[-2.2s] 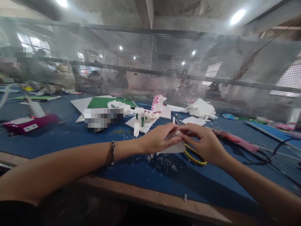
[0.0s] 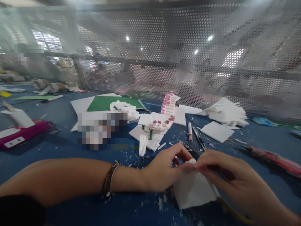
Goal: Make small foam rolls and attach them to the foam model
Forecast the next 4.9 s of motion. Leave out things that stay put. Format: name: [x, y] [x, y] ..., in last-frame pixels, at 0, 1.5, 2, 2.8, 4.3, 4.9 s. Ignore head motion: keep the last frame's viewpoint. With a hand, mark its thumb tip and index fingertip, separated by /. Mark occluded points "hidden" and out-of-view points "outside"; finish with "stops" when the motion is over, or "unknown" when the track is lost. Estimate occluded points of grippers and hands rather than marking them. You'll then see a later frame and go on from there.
thin white foam piece: [194, 186] [192, 185] [197, 187] [199, 192] [197, 188] [199, 189]
right hand: [199, 167]/[196, 173] [200, 167]/[194, 168] [203, 170]/[197, 171] [199, 167]/[199, 174] [198, 165]/[194, 166] [198, 166]/[191, 164]

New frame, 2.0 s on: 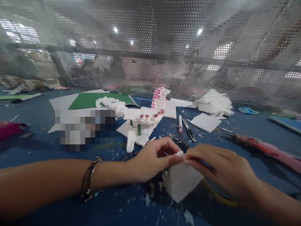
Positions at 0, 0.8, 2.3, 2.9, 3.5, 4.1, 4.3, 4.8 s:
thin white foam piece: [182, 178] [184, 183] [183, 179] [185, 180] [186, 182] [185, 182] [185, 181] [191, 186]
left hand: [184, 158]/[177, 156] [187, 157]/[179, 156] [180, 153]/[176, 151] [180, 154]/[176, 152] [181, 153]/[176, 152] [183, 157]/[176, 155] [184, 158]/[177, 156] [185, 161]/[178, 157]
right hand: [189, 160]/[183, 162] [185, 158]/[185, 164] [184, 155]/[180, 157] [184, 157]/[177, 156] [187, 157]/[183, 160] [191, 163]/[181, 164] [193, 168]/[185, 168] [184, 157]/[186, 166]

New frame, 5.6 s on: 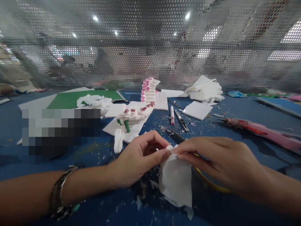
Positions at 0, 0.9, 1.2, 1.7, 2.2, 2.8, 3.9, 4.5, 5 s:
thin white foam piece: [176, 178] [175, 181] [176, 181] [173, 179] [169, 177] [165, 163] [163, 162] [161, 154] [163, 148]
pink hot glue gun: [262, 132] [262, 132] [262, 132] [262, 132] [262, 132] [262, 132] [262, 132] [250, 122] [233, 123]
left hand: [171, 152]/[167, 150] [170, 155]/[168, 153] [171, 158]/[170, 154] [173, 154]/[171, 147] [170, 153]/[172, 156] [168, 161]/[180, 159] [167, 163]/[174, 163] [158, 155]/[162, 156] [158, 148]/[161, 150]
right hand: [182, 155]/[174, 158] [175, 153]/[176, 159] [175, 156]/[179, 161] [174, 155]/[173, 155] [176, 160]/[179, 165] [180, 163]/[177, 167] [178, 167]/[178, 170] [231, 123]/[244, 132] unknown

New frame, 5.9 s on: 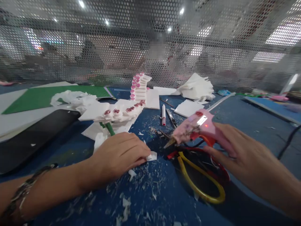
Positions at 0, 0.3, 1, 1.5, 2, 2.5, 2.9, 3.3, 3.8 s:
thin white foam piece: [150, 156] [150, 157] [150, 158] [150, 157] [146, 154] [144, 155] [145, 155] [147, 159] [152, 163]
pink hot glue gun: [199, 127] [191, 133] [188, 135] [189, 135] [224, 125] [228, 133] stops
left hand: [146, 157]/[149, 158] [146, 158]/[149, 158] [146, 157]/[148, 157] [146, 157]/[148, 158] [144, 151]/[144, 151] [147, 155]/[142, 154] [148, 157]/[144, 155] [150, 158]/[149, 158] [149, 160]/[152, 158]
right hand: [205, 147]/[206, 133] [199, 152]/[198, 135] [199, 151]/[195, 136] [201, 151]/[196, 136] [224, 127]/[232, 132] [157, 170]/[168, 166] [160, 159]/[165, 166] [163, 161]/[170, 173] [162, 161]/[171, 174]

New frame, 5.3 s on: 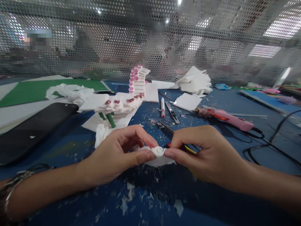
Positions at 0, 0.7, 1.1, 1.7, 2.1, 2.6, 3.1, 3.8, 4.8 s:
thin white foam piece: [157, 155] [156, 160] [155, 163] [156, 164] [154, 153] [155, 146] [154, 146] [153, 147] [155, 153]
left hand: [154, 154]/[151, 151] [157, 159]/[154, 157] [155, 163]/[153, 161] [154, 165]/[155, 164] [152, 153]/[153, 151] [149, 147]/[151, 150] [151, 147]/[150, 147] [151, 147]/[150, 149] [154, 153]/[158, 152]
right hand: [162, 153]/[178, 163] [162, 158]/[178, 166] [161, 162]/[177, 168] [163, 162]/[178, 172] [172, 143]/[174, 152] [165, 147]/[163, 151] [167, 148]/[163, 152] [167, 150]/[159, 152] [165, 153]/[161, 155]

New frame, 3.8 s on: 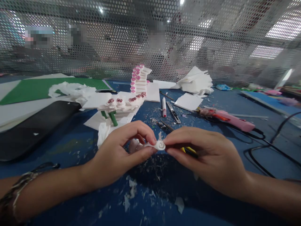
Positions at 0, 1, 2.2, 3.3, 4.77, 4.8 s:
thin white foam piece: [156, 146] [157, 152] [157, 152] [141, 152] [146, 170] [146, 170]
scissors with yellow and red handles: [189, 150] [189, 150] [189, 150] [195, 156] [209, 181] [209, 181]
left hand: [153, 146]/[153, 148] [157, 151]/[161, 151] [156, 152]/[154, 158] [143, 148]/[136, 167] [159, 164]/[157, 179] [159, 166]/[157, 181]
right hand: [169, 148]/[162, 150] [167, 152]/[164, 154] [167, 154]/[167, 155] [181, 146]/[203, 152] [181, 196]/[190, 163] [181, 197]/[189, 163]

